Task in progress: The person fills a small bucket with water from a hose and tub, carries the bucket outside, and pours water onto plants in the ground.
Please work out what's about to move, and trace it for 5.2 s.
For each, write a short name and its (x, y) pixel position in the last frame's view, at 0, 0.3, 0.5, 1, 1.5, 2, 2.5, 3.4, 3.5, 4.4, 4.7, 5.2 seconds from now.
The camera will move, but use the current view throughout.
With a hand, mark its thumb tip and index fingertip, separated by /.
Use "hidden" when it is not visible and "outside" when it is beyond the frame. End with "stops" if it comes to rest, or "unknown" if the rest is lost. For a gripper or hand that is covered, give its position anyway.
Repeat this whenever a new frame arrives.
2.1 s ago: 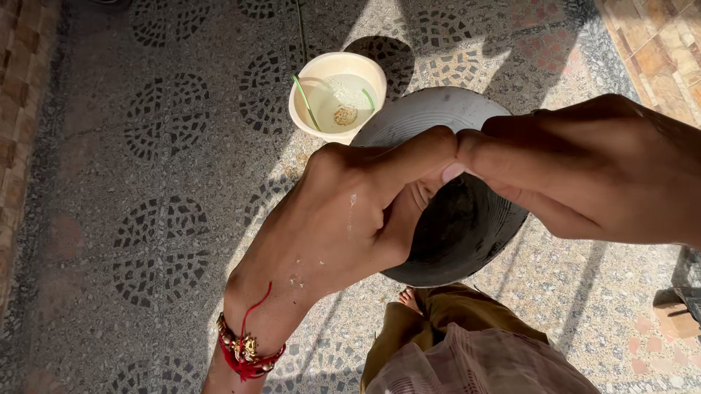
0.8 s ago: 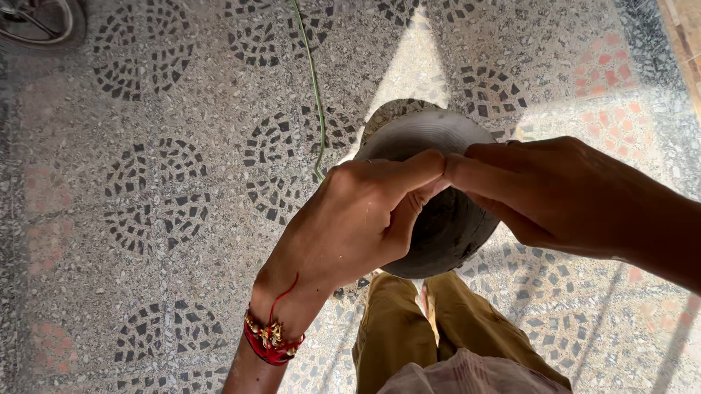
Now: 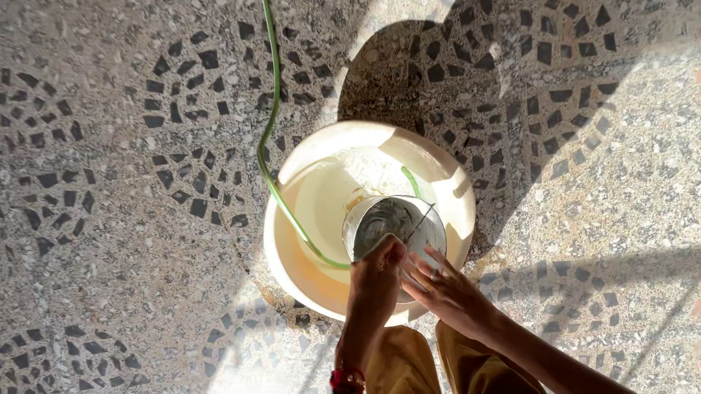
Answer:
small white bucket with wire handle: (396, 239) (373, 235) (383, 242) (383, 243) (385, 232) (372, 204) (356, 189) (351, 223) (353, 230) hidden hidden hidden
left hand: (399, 253)/(401, 263) (355, 216)/(361, 226) (348, 200)/(358, 208) (352, 199)/(358, 205) (359, 199)/(362, 208) (371, 207)/(371, 219) (367, 198)/(366, 206) (350, 238)/(349, 247) (350, 246)/(347, 257) unknown
right hand: (423, 295)/(403, 277) (393, 275)/(380, 268) (375, 257)/(352, 245) (369, 251)/(345, 237) (371, 242)/(367, 226) (394, 245)/(390, 247) (384, 234)/(378, 235) (374, 239)/(380, 236) (378, 251)/(388, 246) unknown

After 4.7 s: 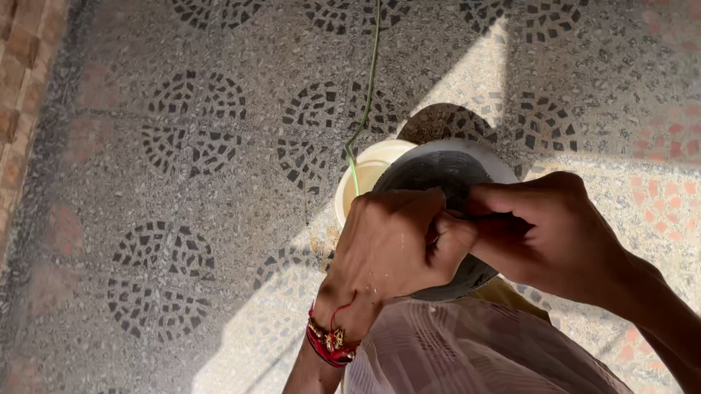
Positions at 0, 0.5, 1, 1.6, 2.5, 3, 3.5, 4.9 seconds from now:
small white bucket with wire handle: (449, 217) (414, 375) outside outside hidden hidden hidden outside
left hand: (452, 208)/(425, 227) (427, 368)/(395, 390) outside unknown
right hand: (460, 229)/(473, 229) (409, 371)/(437, 345) outside outside unknown

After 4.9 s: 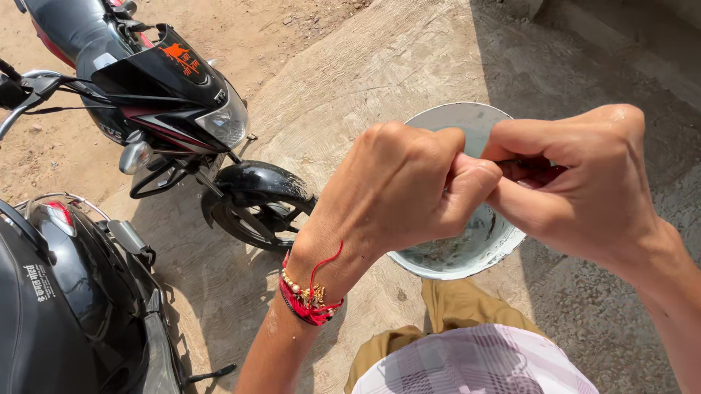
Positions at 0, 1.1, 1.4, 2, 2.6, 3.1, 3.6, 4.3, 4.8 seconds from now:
small white bucket with wire handle: (461, 192) outside outside outside outside outside outside outside outside
left hand: (476, 163)/(430, 183) outside outside outside outside outside outside outside outside
right hand: (480, 168)/(499, 177) outside outside outside outside outside outside outside outside

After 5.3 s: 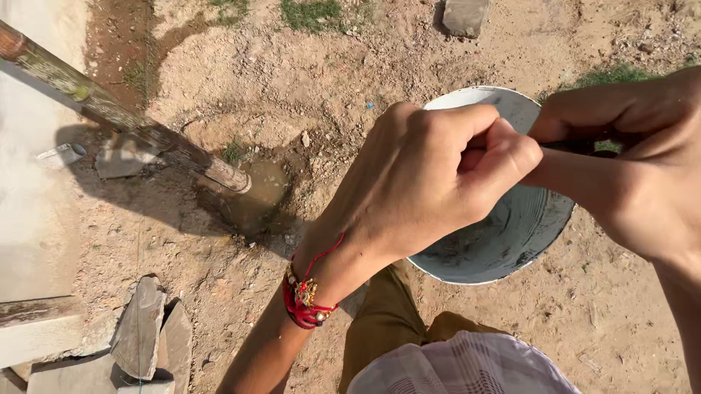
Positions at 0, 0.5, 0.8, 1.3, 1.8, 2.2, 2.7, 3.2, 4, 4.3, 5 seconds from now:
small white bucket with wire handle: (484, 186) outside outside outside outside outside outside outside outside outside outside
left hand: (530, 136)/(488, 160) outside outside outside outside outside outside outside outside outside outside
right hand: (507, 149)/(524, 148) outside outside outside outside outside outside outside outside outside outside

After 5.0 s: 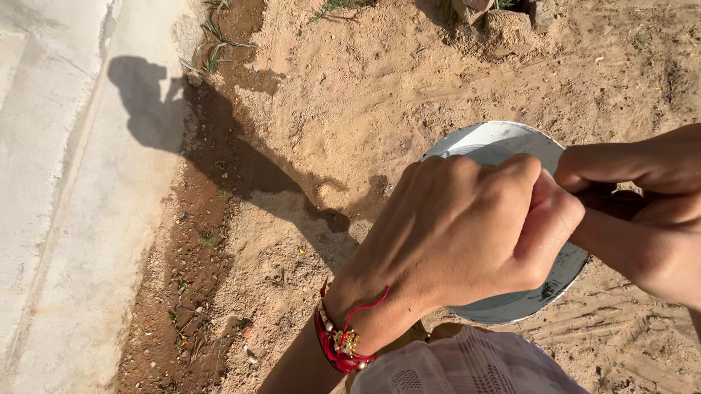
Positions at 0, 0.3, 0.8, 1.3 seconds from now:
small white bucket with wire handle: (502, 222) (438, 47) outside outside
left hand: (559, 204)/(514, 226) outside/(447, 11) outside outside
right hand: (554, 207)/(571, 217) (487, 49)/(494, 44) outside outside

